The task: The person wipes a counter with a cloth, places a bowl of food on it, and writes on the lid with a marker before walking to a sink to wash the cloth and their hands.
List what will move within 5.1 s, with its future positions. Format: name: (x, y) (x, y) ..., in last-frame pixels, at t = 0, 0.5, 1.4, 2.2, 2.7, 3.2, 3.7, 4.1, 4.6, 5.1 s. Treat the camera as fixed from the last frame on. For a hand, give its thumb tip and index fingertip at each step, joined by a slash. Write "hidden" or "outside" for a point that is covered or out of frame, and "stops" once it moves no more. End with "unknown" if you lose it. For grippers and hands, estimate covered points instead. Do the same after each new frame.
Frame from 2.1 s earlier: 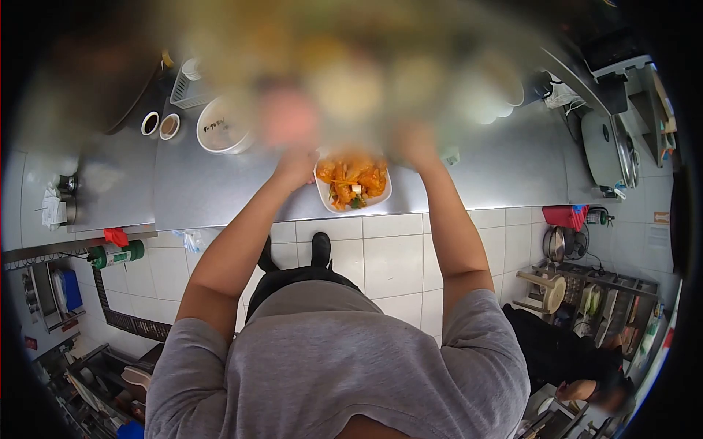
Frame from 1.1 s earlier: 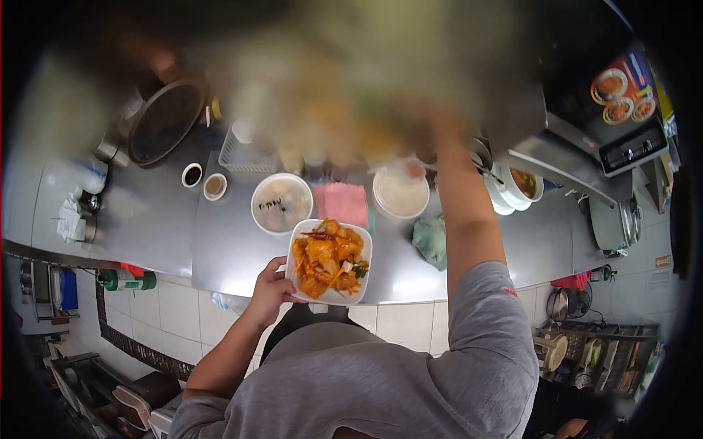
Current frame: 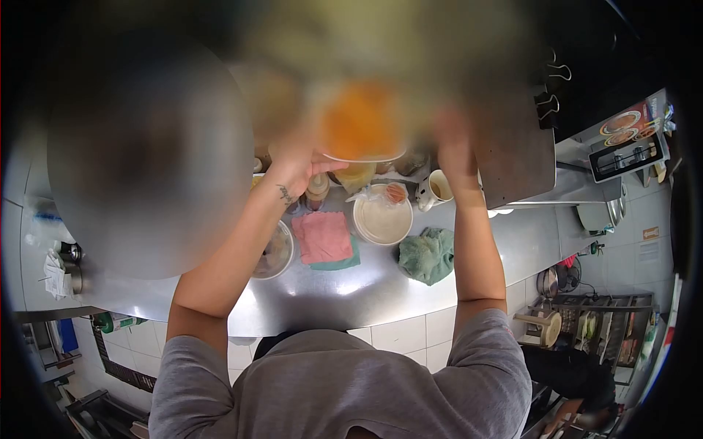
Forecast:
white square bowl of orange food: (360, 121) (334, 175) (219, 302) (219, 302) (219, 302) (219, 302) (219, 302) (219, 302) hidden hidden
left hand: (326, 145)/(329, 132) (295, 210)/(300, 182) (188, 320)/(187, 304) unknown
right hand: (435, 112)/(435, 112) (420, 121)/(430, 118) (240, 331)/(222, 295) unknown

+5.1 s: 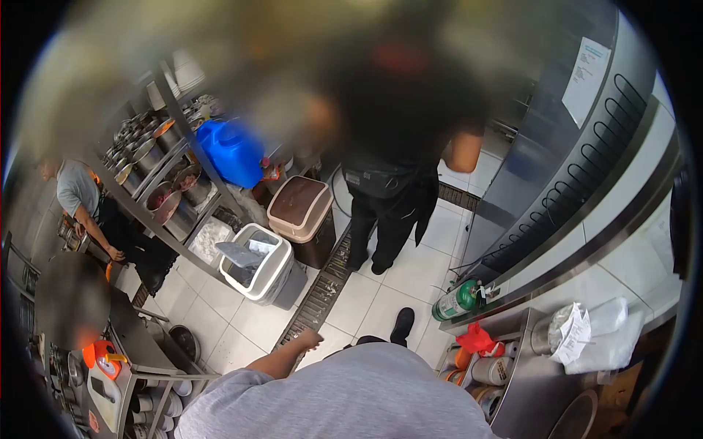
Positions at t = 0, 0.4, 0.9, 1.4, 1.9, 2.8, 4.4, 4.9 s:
left hand: (320, 343)/(319, 343) (370, 272)/(365, 276) (322, 281)/(320, 286) (337, 143)/(335, 147) (324, 201)/(321, 206) (345, 82)/(344, 85) (341, 135)/(340, 138) (403, 176)/(408, 181)
right hand: (438, 403)/(439, 403) (459, 302)/(460, 303) (419, 187)/(420, 193) (418, 167)/(421, 172) (405, 126)/(408, 127) (411, 138)/(412, 141) (372, 27)/(374, 31) (360, 21)/(369, 34)

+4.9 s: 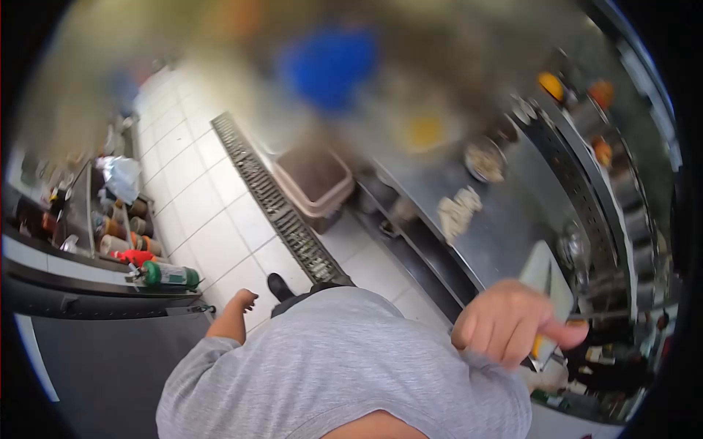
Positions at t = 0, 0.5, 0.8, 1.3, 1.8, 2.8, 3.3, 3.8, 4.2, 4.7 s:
wooden-handled serving spoon: hidden hidden hidden hidden hidden hidden hidden (108, 109) (88, 123) (82, 136)
left hand: (258, 295)/(255, 300) (172, 288)/(175, 294) (178, 268)/(178, 264) (142, 230)/(144, 234) (102, 159)/(105, 166) (103, 131)/(98, 135) (104, 131)/(100, 135) (102, 132)/(100, 138) (108, 131)/(102, 138) (128, 139)/(126, 147)
right hand: (591, 327)/(502, 359) (166, 74)/(172, 92) (165, 24)/(175, 35) (99, 125)/(106, 123) (158, 119)/(162, 118) (163, 92)/(165, 90) (109, 103)/(110, 105) (107, 105)/(107, 106) (85, 116)/(85, 118) (68, 151)/(68, 153)

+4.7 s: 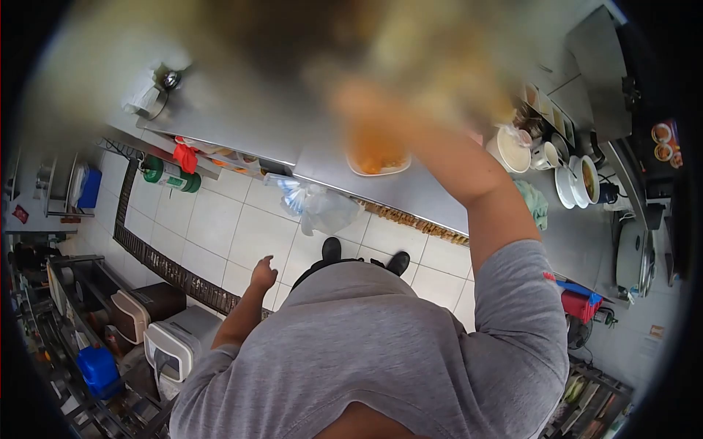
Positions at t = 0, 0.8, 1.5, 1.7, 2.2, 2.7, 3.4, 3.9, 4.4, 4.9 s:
crumpled green cloth: (533, 204) (527, 216) (542, 208) (529, 202) (559, 242) (371, 256) (197, 122) (88, 226) (90, 168) (62, 182)
wooden-handled serving spoon: (423, 176) (349, 116) (349, 116) (349, 116) (349, 116) hidden hidden hidden hidden hidden
left hand: (273, 271)/(270, 256) (362, 230)/(366, 220) (444, 235)/(442, 226) (450, 235)/(449, 225) (449, 243)/(449, 233) (300, 303)/(299, 291) (158, 283)/(159, 280) (175, 325)/(180, 328) (86, 248)/(88, 250) (93, 251)/(95, 252)
right hand: (353, 107)/(351, 107) (520, 200)/(525, 194) (548, 204)/(556, 201) (523, 205)/(533, 195) (556, 252)/(561, 250) (378, 278)/(380, 265) (188, 149)/(181, 137) (75, 229)/(79, 223) (78, 172)/(75, 171) (50, 183)/(54, 181)

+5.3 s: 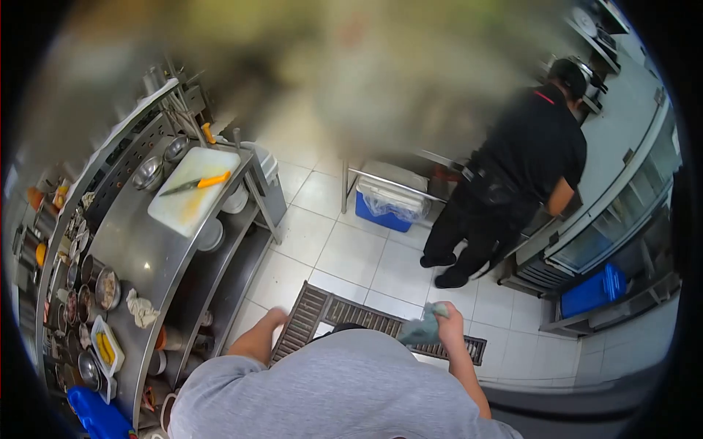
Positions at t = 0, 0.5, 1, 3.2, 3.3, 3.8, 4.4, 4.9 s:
crumpled green cloth: (422, 326) (444, 216) (411, 143) hidden hidden (321, 139) (314, 88) (302, 73)
left hand: (288, 319)/(283, 320) (328, 254)/(325, 255) (310, 239)/(309, 244) unknown
right hand: (434, 314)/(435, 307) (449, 194)/(448, 205) (413, 131)/(412, 136) unknown

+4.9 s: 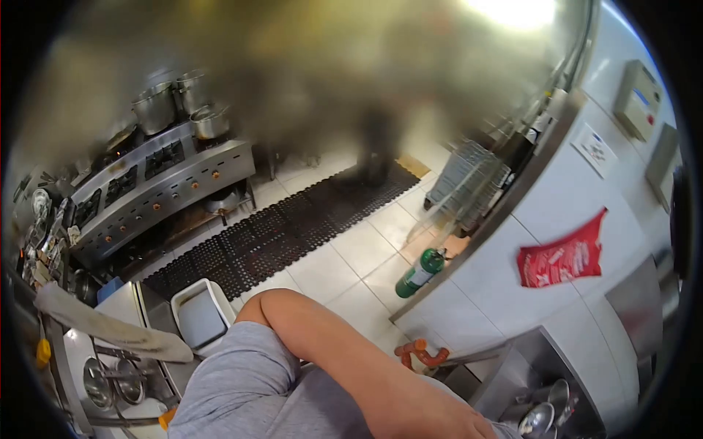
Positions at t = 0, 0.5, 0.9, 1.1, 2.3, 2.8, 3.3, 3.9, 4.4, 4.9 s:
crumpled green cloth: (407, 327) (407, 233) (404, 185) (395, 166) (384, 66) (361, 74) (353, 73) (343, 72) stops
left hand: outside (365, 212)/(371, 212) (307, 275)/(306, 280) (323, 235)/(322, 238) (326, 127)/(326, 131) (334, 108)/(333, 108) (353, 71)/(351, 74) (348, 68)/(346, 70) (343, 62)/(345, 66) (339, 74)/(341, 74)
right hand: (392, 369)/(395, 366) (408, 299)/(412, 302) (398, 174)/(400, 179) (400, 161)/(404, 165) (383, 63)/(387, 64) (357, 73)/(356, 73) (339, 68)/(338, 69) (344, 71)/(342, 70) (346, 60)/(343, 65) (346, 63)/(345, 62)

